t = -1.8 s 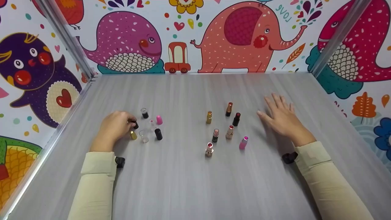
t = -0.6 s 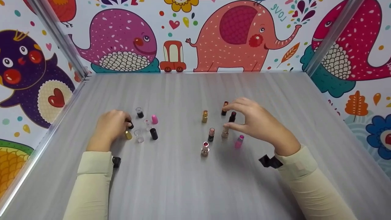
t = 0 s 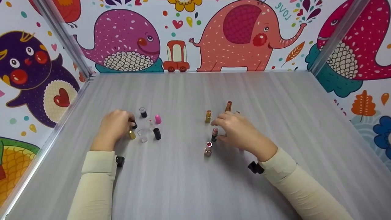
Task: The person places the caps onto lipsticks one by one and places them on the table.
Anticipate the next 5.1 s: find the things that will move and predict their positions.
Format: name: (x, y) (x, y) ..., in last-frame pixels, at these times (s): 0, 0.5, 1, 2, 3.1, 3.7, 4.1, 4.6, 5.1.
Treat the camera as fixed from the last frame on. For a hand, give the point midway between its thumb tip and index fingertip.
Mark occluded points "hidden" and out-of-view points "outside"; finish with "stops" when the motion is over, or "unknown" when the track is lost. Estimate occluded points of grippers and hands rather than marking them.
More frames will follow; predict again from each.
black lipstick cap: (134, 125) (134, 125) (134, 125) (133, 125) (134, 100) (179, 109) (192, 118) (201, 123) (203, 125)
coral lipstick with black base: (214, 134) (215, 136) (214, 136) (224, 119) (226, 122) (223, 120) (226, 121) (223, 124) (222, 126)
left hand: (133, 126) (133, 127) (133, 127) (133, 126) (134, 103) (177, 113) (189, 121) (197, 127) (200, 129)
right hand: (215, 135) (214, 136) (217, 137) (223, 120) (220, 125) (219, 126) (217, 127) (216, 131) (215, 133)

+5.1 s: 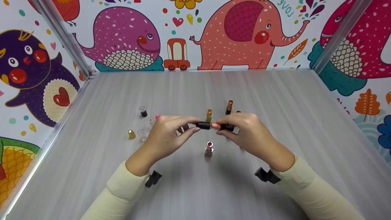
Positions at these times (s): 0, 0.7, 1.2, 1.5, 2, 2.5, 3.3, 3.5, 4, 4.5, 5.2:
black lipstick cap: (203, 125) (205, 127) (206, 128) (206, 127) (203, 129) (200, 124) (200, 127) (200, 127) (199, 127) (200, 127) (192, 117)
coral lipstick with black base: (223, 126) (223, 128) (223, 127) (223, 127) (221, 128) (217, 124) (218, 126) (218, 126) (216, 128) (217, 127) (210, 116)
left hand: (200, 129) (203, 131) (203, 132) (202, 131) (205, 132) (200, 128) (200, 131) (200, 132) (199, 130) (201, 131) (192, 122)
right hand: (216, 133) (216, 133) (215, 132) (214, 133) (213, 134) (219, 128) (218, 129) (219, 130) (217, 131) (218, 130) (223, 122)

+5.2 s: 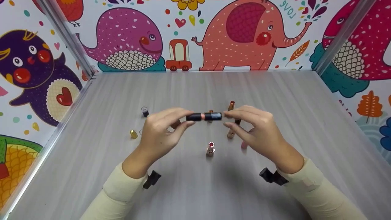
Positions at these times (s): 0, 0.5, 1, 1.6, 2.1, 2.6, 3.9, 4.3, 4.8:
black lipstick cap: (194, 117) (173, 101) (148, 89) (127, 94) (130, 97) stops
coral lipstick with black base: (212, 116) (189, 101) (161, 90) (135, 99) (136, 105) (136, 108) stops
left hand: (194, 122) (173, 103) (149, 89) (129, 95) (131, 99) (133, 101) (133, 97) (145, 109) (144, 114)
right hand: (224, 122) (236, 104) (239, 100) (242, 101) (242, 102) unknown

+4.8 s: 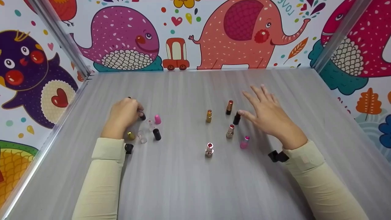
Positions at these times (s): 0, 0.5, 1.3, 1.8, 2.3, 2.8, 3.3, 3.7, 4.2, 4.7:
black lipstick cap with clear top: (142, 115) (142, 115) (142, 115) (142, 115) (140, 107) (151, 96) (167, 99) (176, 103) (186, 109) (196, 116)
red lipstick in black tube: (237, 118) (237, 118) (237, 117) (237, 117) (237, 117) (242, 112) (246, 106) (243, 107) (234, 111) (224, 120)
left hand: (141, 115) (141, 115) (141, 115) (140, 115) (138, 108) (147, 99) (162, 103) (171, 107) (181, 113) (190, 120)
right hand: (241, 106) (244, 115) (238, 121) (237, 124) (237, 125) (242, 121) (244, 115) (242, 114) (233, 117) (225, 126)

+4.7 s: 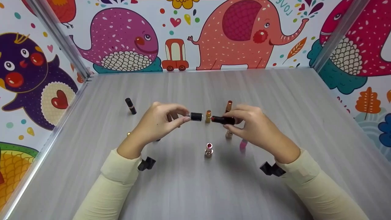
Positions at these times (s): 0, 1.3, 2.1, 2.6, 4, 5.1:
black lipstick cap with clear top: (195, 117) (204, 126) (203, 123) stops
left hand: (189, 120) (199, 129) (198, 128) (199, 128) (200, 131) (200, 127)
right hand: (224, 127) (217, 132) (216, 130) (218, 129) (218, 128) (218, 126)

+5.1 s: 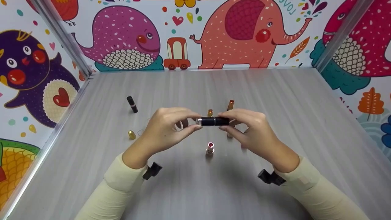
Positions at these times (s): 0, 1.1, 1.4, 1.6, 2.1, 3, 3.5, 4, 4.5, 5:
black lipstick cap with clear top: (205, 122) (178, 97) (167, 94) (161, 93) (149, 96) (144, 106) stops
red lipstick in black tube: (222, 121) (192, 99) (179, 98) (172, 97) (156, 101) (147, 112) stops
left hand: (202, 126) (176, 100) (164, 95) (158, 94) (147, 96) (142, 104) stops
right hand: (220, 125) (236, 104) unknown

